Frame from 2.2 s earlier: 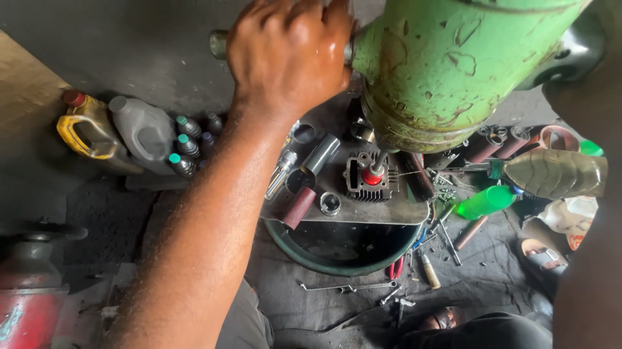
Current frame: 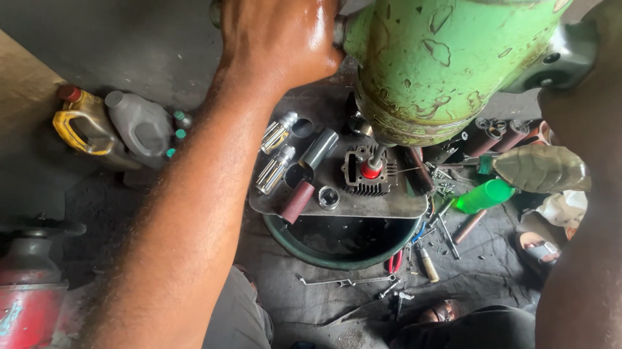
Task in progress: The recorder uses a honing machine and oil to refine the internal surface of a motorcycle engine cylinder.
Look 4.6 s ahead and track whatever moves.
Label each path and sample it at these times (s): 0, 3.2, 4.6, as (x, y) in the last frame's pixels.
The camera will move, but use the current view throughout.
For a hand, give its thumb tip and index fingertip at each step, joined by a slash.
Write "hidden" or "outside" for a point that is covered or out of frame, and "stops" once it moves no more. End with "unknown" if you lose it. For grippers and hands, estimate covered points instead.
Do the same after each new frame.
green honing drill: (442, 63) outside outside
red-topped honing tool: (370, 170) hidden (516, 189)
left hand: (335, 37)/(330, 10) (483, 11)/outside (346, 188)/(325, 169)
right hand: (548, 90)/(569, 37) (395, 170)/(387, 154) (569, 170)/(526, 164)

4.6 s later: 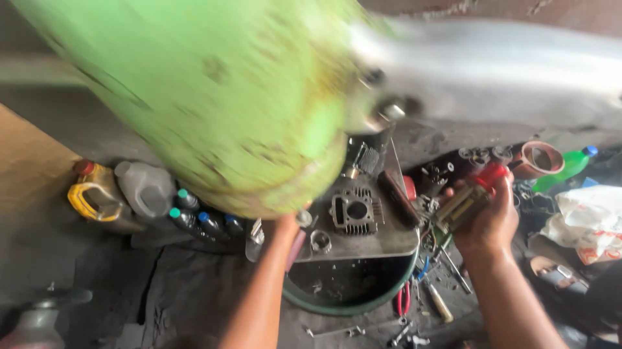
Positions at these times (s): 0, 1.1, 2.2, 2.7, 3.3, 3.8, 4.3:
red-topped honing tool: (471, 199) (384, 235) (378, 238) (362, 236) (341, 227) (351, 198) (357, 183)
gray sandpaper sleeve: hidden (345, 249) (377, 257) (365, 262) (345, 253) (352, 221) (356, 207)
clear bottle of dark oil with teal cap: hidden (387, 114) (387, 114) (430, 127) (492, 146) (482, 164) (484, 146)
left hand: (318, 213)/(298, 197) (346, 240)/(343, 214) (389, 273)/(390, 237) (381, 262)/(377, 240) (355, 250)/(349, 237) (366, 221)/(354, 204) (367, 207)/(347, 185)
right hand: (513, 177)/(477, 174) (391, 217)/(379, 205) (364, 214)/(373, 215) (413, 177)/(411, 158) (474, 148)/(504, 116) (435, 190)/(412, 154) (438, 176)/(408, 137)

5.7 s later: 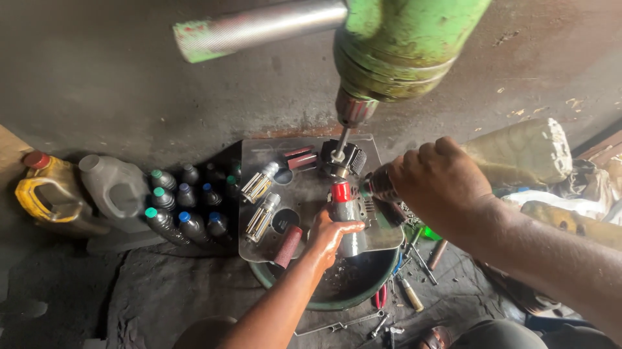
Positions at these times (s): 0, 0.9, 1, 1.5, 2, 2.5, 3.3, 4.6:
red-topped honing tool: (343, 206) (346, 203) (348, 202) (352, 208) (350, 215) (348, 211) (350, 208) (355, 198)
gray sandpaper sleeve: (348, 228) (351, 224) (351, 227) (353, 230) (352, 239) (350, 235) (349, 232) (354, 214)
clear bottle of dark oil with teal cap: (471, 165) (478, 157) (470, 164) (474, 162) (483, 173) (484, 173) (481, 173) (416, 130)
left hand: (363, 226)/(350, 206) (364, 217)/(353, 197) (365, 217)/(355, 194) (363, 220)/(348, 204) (363, 238)/(352, 213) (364, 231)/(354, 212) (368, 229)/(357, 213) (365, 217)/(359, 190)
right hand: (418, 195)/(408, 171) (423, 188)/(413, 165) (419, 191)/(406, 168) (416, 178)/(392, 151) (434, 201)/(418, 173) (434, 204)/(417, 178) (430, 200)/(417, 175) (401, 138)/(422, 113)

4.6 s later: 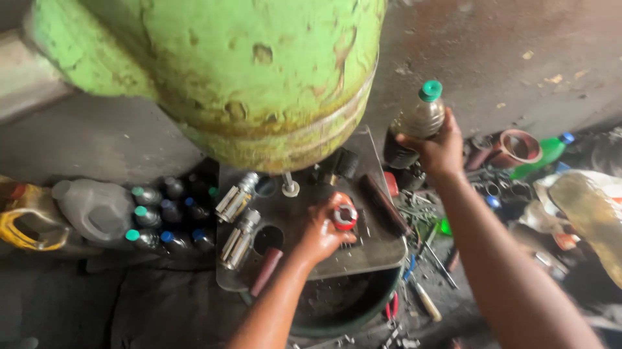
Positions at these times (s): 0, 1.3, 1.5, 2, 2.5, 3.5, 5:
green honing drill: (258, 78) (258, 78) (258, 78) (258, 78) (258, 78) (258, 78) (373, 88)
red-topped honing tool: (344, 217) hidden hidden (347, 219) (345, 216) hidden (333, 209)
clear bottle of dark oil with teal cap: (413, 131) hidden hidden hidden (368, 131) hidden hidden
left hand: (356, 238)/(348, 208) (354, 216)/(356, 200) (366, 229)/(352, 210) (359, 237)/(349, 193) (361, 236)/(351, 207) (344, 195)/(334, 199) (360, 165)/(343, 134)
right hand: (397, 141)/(422, 108) (358, 206)/(352, 194) (354, 207)/(356, 198) (348, 224)/(348, 205) (351, 224)/(356, 216) (361, 213)/(351, 196) (439, 131)/(483, 35)

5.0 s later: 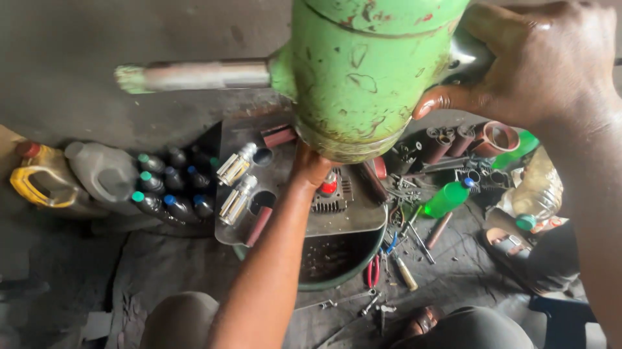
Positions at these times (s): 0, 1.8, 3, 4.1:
green honing drill: (367, 73) (379, 72) (404, 22) (403, 1)
red-topped honing tool: (328, 186) (338, 181) (346, 169) (344, 164)
left hand: (356, 147)/(341, 116) (284, 61)/(280, 37) (295, 82)/(300, 80) (285, 48)/(282, 42)
right hand: (421, 113)/(463, 27) (473, 61)/(480, 30) (471, 62)/(471, 24) (483, 20)/outside

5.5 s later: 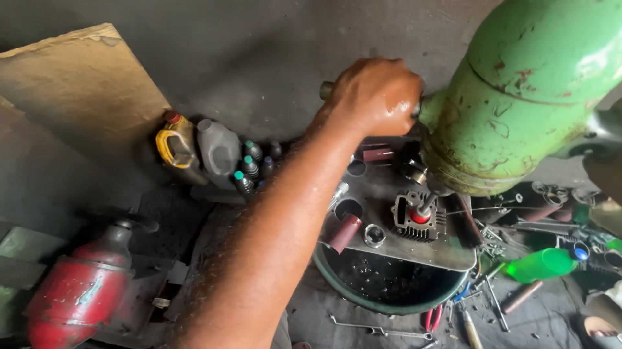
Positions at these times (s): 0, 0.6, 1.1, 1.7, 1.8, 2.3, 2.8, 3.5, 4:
green honing drill: (515, 102) (474, 114) (498, 99) (515, 81) (518, 80) (521, 90) (515, 100) (502, 112) (510, 100)
left hand: (394, 115)/(396, 112) (376, 144)/(376, 136) (386, 120)/(385, 117) (392, 94)/(385, 89) (389, 88)/(383, 84) (396, 89)/(397, 80) (395, 109)/(394, 101) (394, 130)/(389, 129) (392, 110)/(389, 107)
right hand: (564, 144)/(583, 119) (565, 154)/(568, 128) (587, 124)/(588, 103) outside outside outside (604, 140)/outside (580, 156)/(590, 131) (583, 118)/(599, 98)

